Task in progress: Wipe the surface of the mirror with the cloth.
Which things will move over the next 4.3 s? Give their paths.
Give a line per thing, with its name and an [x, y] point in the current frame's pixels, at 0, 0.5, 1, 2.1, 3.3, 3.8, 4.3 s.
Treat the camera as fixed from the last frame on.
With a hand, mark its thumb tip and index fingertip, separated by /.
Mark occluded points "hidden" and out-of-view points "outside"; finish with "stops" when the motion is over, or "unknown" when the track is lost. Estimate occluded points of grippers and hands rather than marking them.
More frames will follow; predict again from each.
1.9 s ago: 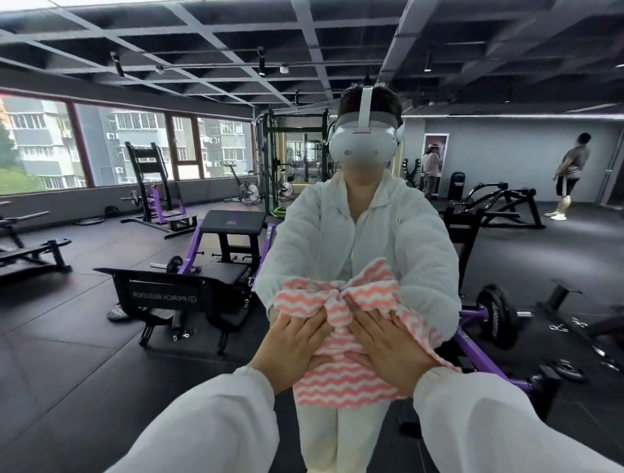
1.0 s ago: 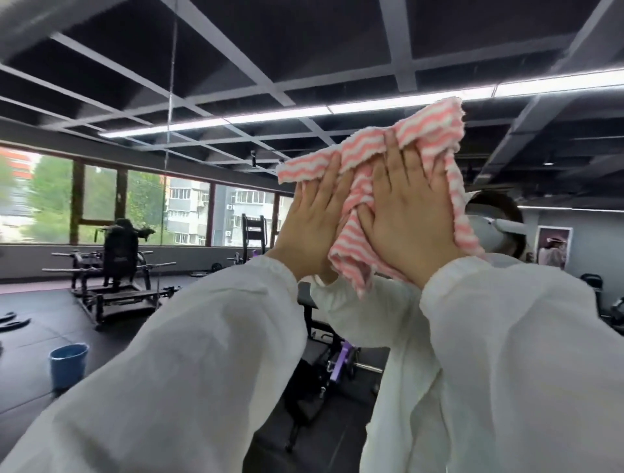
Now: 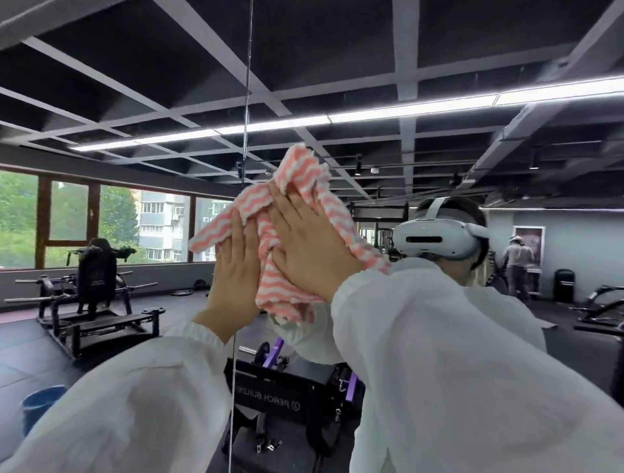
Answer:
pink and white striped cloth: [278, 234] [431, 199] outside [323, 322] outside outside outside
left hand: [286, 263]/[247, 224] [423, 244]/[394, 161] outside [305, 333]/[282, 300] outside outside outside
right hand: [262, 234]/[256, 181] [443, 195]/[438, 130] outside [320, 332]/[318, 283] outside outside outside

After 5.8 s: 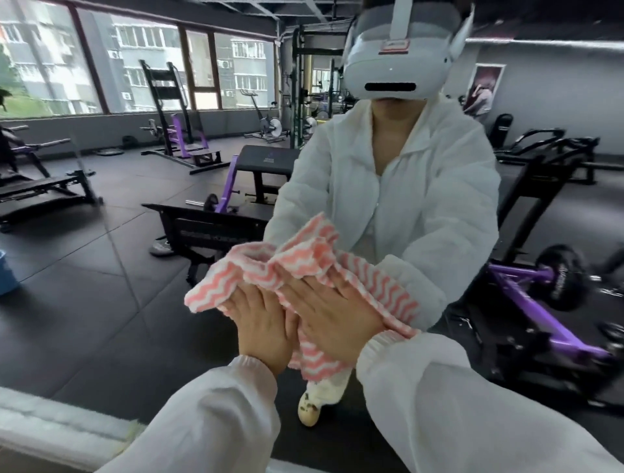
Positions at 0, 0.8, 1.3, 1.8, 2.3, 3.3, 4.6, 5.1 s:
pink and white striped cloth: [297, 293] [467, 363] [449, 454] [456, 394] [495, 219] [448, 279] [329, 386] [234, 145]
left hand: [289, 291]/[257, 268] [440, 365]/[442, 357] [406, 420]/[411, 408] [354, 334]/[389, 343] [429, 182]/[474, 127] [421, 303]/[452, 263] [279, 406]/[302, 393] [215, 191]/[220, 149]
right hand: [305, 308]/[283, 272] [533, 413]/[505, 346] [524, 422]/[506, 400] [560, 364]/[567, 363] [520, 231]/[517, 203] [460, 301]/[455, 261] [378, 410]/[341, 393] [253, 195]/[236, 146]

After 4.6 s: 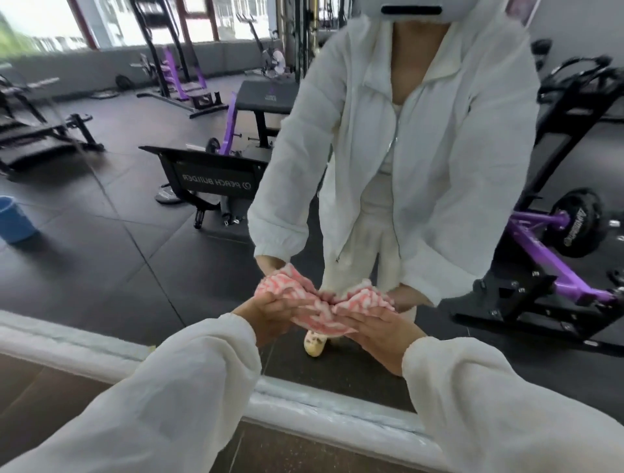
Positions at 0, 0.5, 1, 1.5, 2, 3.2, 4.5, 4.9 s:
pink and white striped cloth: [322, 310] [184, 9] [167, 125] [201, 276] [142, 128] [154, 161] [255, 301] [354, 121]
left hand: [274, 328]/[297, 317] [168, 77]/[173, 23] [153, 175]/[154, 147] [163, 314]/[189, 285] [99, 191]/[111, 157] [143, 190]/[135, 155] [224, 338]/[237, 293] [329, 160]/[338, 104]
right hand: [368, 330]/[331, 314] [213, 78]/[186, 10] [193, 174]/[167, 135] [232, 301]/[200, 281] [165, 173]/[165, 144] [201, 197]/[148, 163] [288, 330]/[263, 300] [368, 190]/[368, 123]

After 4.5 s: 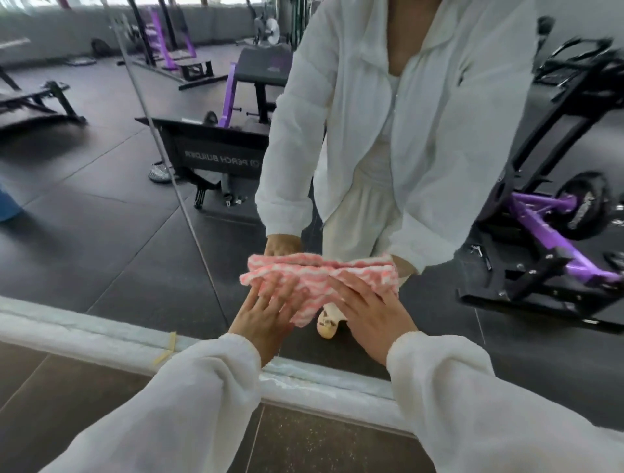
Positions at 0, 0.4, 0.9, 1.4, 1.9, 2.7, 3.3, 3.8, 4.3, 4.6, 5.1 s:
pink and white striped cloth: [317, 289] [545, 79] outside [437, 250] [363, 330] [378, 321] [322, 320] [267, 282] [260, 331] [268, 356] [301, 368]
left hand: [279, 327]/[303, 281] [512, 128]/[524, 55] outside [426, 264]/[435, 238] [353, 339]/[359, 331] [358, 322]/[372, 312] [310, 329]/[306, 306] [262, 293]/[246, 263] [260, 345]/[247, 323] [270, 366]/[254, 347] [297, 402]/[293, 373]
right hand: [353, 320]/[331, 289] [530, 167]/[566, 81] [604, 142]/outside [435, 289]/[432, 257] [371, 355]/[362, 338] [387, 336]/[377, 324] [341, 337]/[323, 317] [287, 309]/[269, 279] [281, 348]/[259, 337] [282, 371]/[266, 363] [316, 403]/[318, 384]

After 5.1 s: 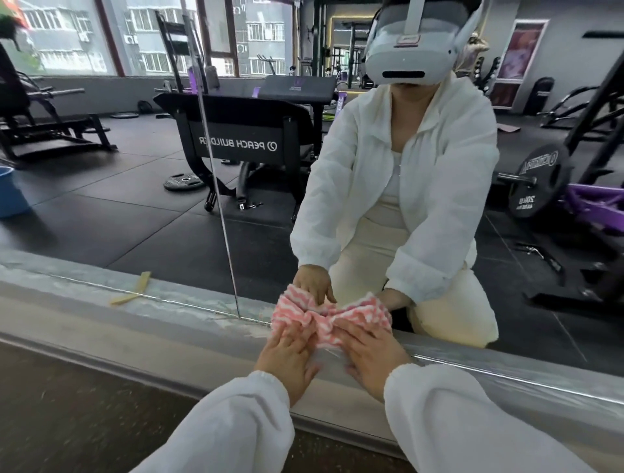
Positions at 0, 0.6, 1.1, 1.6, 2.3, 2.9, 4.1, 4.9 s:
pink and white striped cloth: [327, 322] [419, 218] outside [398, 302] [426, 342] [563, 254] [480, 356] outside
left hand: [322, 366]/[314, 335] [403, 242]/[396, 198] [504, 51]/outside [362, 330]/[365, 303] [415, 375]/[413, 346] [535, 278]/[545, 235] [479, 393]/[482, 354] outside
right hand: [353, 380]/[354, 356] [441, 256]/[426, 222] [548, 54]/outside [435, 358]/[409, 325] [453, 398]/[455, 378] [572, 303]/[564, 268] [505, 412]/[505, 396] outside

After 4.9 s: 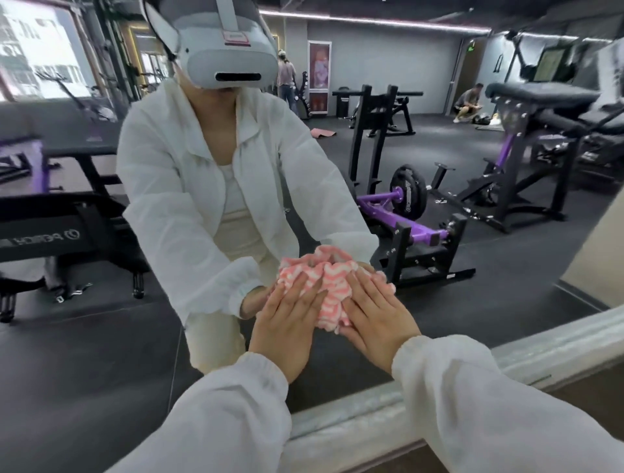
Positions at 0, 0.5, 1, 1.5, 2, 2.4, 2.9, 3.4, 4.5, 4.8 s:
pink and white striped cloth: [331, 291] outside outside hidden hidden hidden hidden outside outside outside
left hand: [311, 309]/[320, 274] outside outside unknown
right hand: [338, 311]/[344, 280] outside outside unknown

